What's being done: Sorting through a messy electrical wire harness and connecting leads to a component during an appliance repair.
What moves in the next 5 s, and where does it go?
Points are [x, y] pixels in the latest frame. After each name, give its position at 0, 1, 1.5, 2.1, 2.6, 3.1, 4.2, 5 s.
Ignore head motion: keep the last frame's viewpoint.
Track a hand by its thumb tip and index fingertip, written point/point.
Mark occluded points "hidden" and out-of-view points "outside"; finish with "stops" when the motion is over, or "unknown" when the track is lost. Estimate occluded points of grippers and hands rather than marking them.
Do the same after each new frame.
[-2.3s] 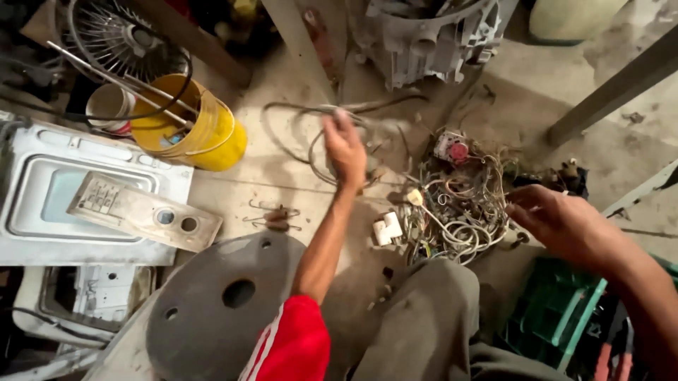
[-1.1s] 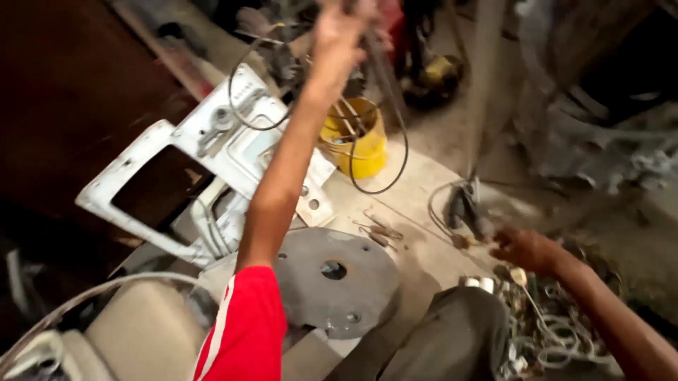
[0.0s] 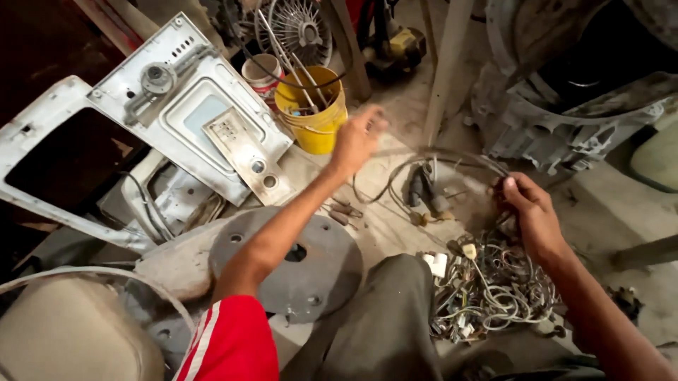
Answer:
long black cable: [466, 159] [545, 180] [541, 177] [526, 178] [492, 197] [486, 193] [536, 213] [515, 193]
left hand: [384, 126]/[385, 112] [510, 194]/[513, 175] [506, 186]/[514, 168] [498, 180]/[494, 169] [444, 147]/[462, 148] [330, 122]/[341, 124] [474, 190]/[473, 163] [540, 286]/[547, 282]
right hand: [508, 178]/[495, 184] [569, 191]/[544, 194] [572, 191]/[552, 196] [559, 195]/[547, 201] [555, 198]/[543, 216] [579, 197]/[559, 216] [559, 195]/[540, 220] [529, 200]/[512, 193]

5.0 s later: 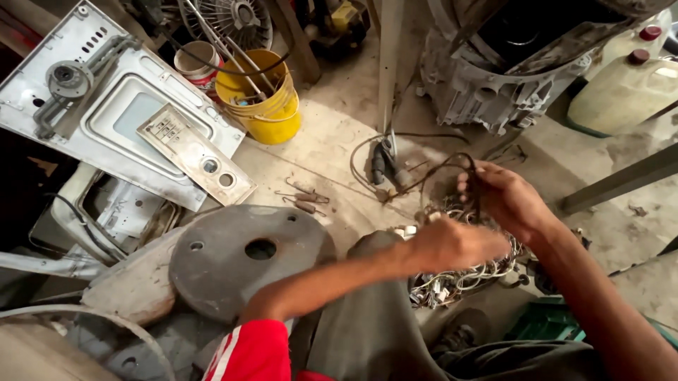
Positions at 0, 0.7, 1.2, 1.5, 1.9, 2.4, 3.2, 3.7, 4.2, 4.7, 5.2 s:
long black cable: [464, 164] [502, 174] [476, 172] [521, 178] [509, 176] [500, 157] [483, 185] [474, 186] [523, 180] [488, 145] [484, 186]
left hand: [497, 250]/[502, 245] [361, 210]/[366, 201] [154, 128]/[148, 122] [53, 139]/[48, 133] [247, 129]/[244, 126] [499, 219]/[487, 203] [450, 191]/[456, 178] [440, 190]/[446, 182] [318, 178]/[323, 190] [492, 213]/[498, 192] [494, 211]/[498, 187]
right hand: [478, 169]/[461, 164] [553, 159]/[544, 153] [554, 163]/[543, 162] [569, 168]/[558, 168] [539, 167]/[527, 162] [518, 178]/[493, 173] [492, 199]/[470, 198] [486, 199]/[474, 210] [551, 156]/[538, 156] [514, 168]/[498, 164] [513, 168]/[480, 162]

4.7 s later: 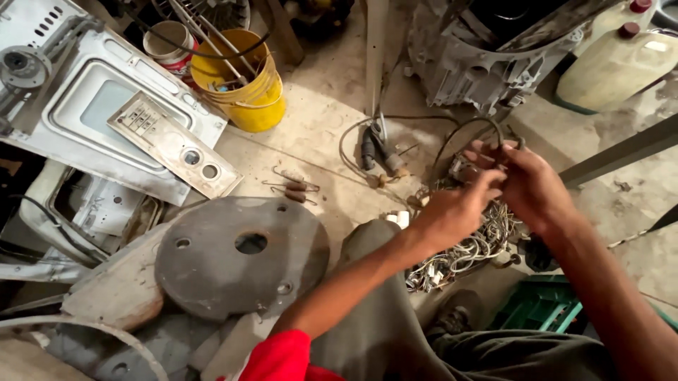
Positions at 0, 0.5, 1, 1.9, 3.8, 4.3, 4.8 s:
long black cable: [482, 125] [478, 168] [461, 154] [547, 150] hidden [564, 155] [529, 152]
left hand: [487, 196]/[492, 173] [488, 193]/[492, 168] [432, 146]/[440, 145] [289, 152]/[293, 167] [348, 157]/[349, 139] [488, 169]/[486, 144] [437, 172]/[441, 161]
right hand: [509, 148]/[492, 144] [509, 149]/[474, 143] [493, 174]/[490, 195] [632, 122]/[615, 97] unknown

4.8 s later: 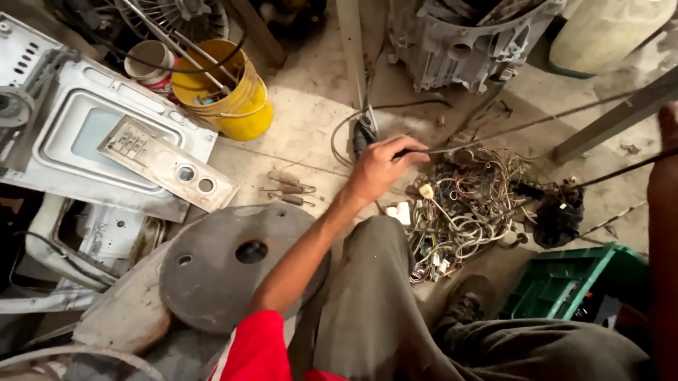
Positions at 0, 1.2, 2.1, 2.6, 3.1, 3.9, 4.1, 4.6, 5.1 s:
long black cable: [519, 127] [447, 129] [493, 204] [548, 119] [526, 134] [519, 134] [532, 137] [522, 167] [513, 157]
left hand: [423, 160]/[426, 148] [402, 116]/[412, 125] [224, 61]/[239, 67] [400, 163]/[399, 137] [437, 169]/[445, 158] [386, 139]/[393, 136] [335, 134]/[340, 126] [479, 226]/[481, 201] [389, 171]/[393, 157]
right hand: outside/[676, 102] [449, 150]/[446, 144] [523, 172]/[532, 176] [517, 133]/[513, 147] [577, 102]/[569, 116] [503, 133]/[495, 132] [522, 124]/[514, 125] [535, 102]/[527, 101] [591, 107]/[588, 118]

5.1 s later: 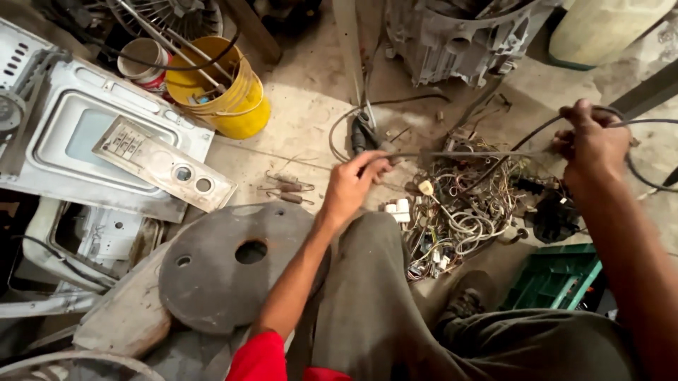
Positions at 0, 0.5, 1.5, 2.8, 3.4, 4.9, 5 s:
long black cable: [509, 151] [472, 144] [500, 130] [482, 128] [417, 135] [443, 173] [437, 171]
left hand: [385, 169]/[388, 154] [340, 152]/[340, 144] [455, 155]/[457, 145] [280, 179]/[280, 177] [412, 103]/[392, 78] [425, 187]/[421, 182] [418, 185]/[417, 184]
right hand: [586, 100]/[582, 111] [523, 116]/[516, 116] [476, 138]/[472, 130] [497, 123]/[498, 116] [424, 195]/[427, 191] [459, 166]/[454, 157] [454, 165]/[451, 156]

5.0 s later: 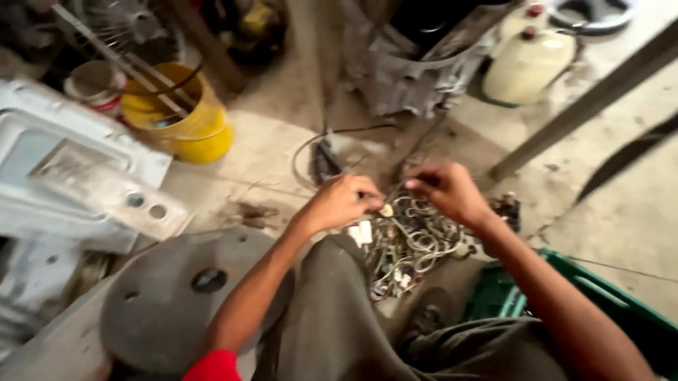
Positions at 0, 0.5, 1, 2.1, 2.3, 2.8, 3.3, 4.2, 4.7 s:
long black cable: [394, 193] [391, 195] [394, 195] [398, 158] [407, 152] [467, 122] [449, 119] [412, 155] [457, 118]
left hand: [378, 207]/[377, 206] [373, 197]/[378, 199] [382, 204]/[381, 201] [360, 172]/[358, 176] [354, 189]/[353, 183] [218, 212]/[217, 206] [418, 171]/[408, 142] [340, 194]/[361, 182] [246, 183]/[224, 177]
right hand: [409, 188]/[406, 179] [405, 197]/[399, 193] [405, 194]/[400, 190] [429, 158]/[426, 152] [456, 142]/[453, 136] [537, 116]/[536, 108] [508, 121]/[508, 116] [474, 134]/[464, 156] [506, 129]/[484, 143]

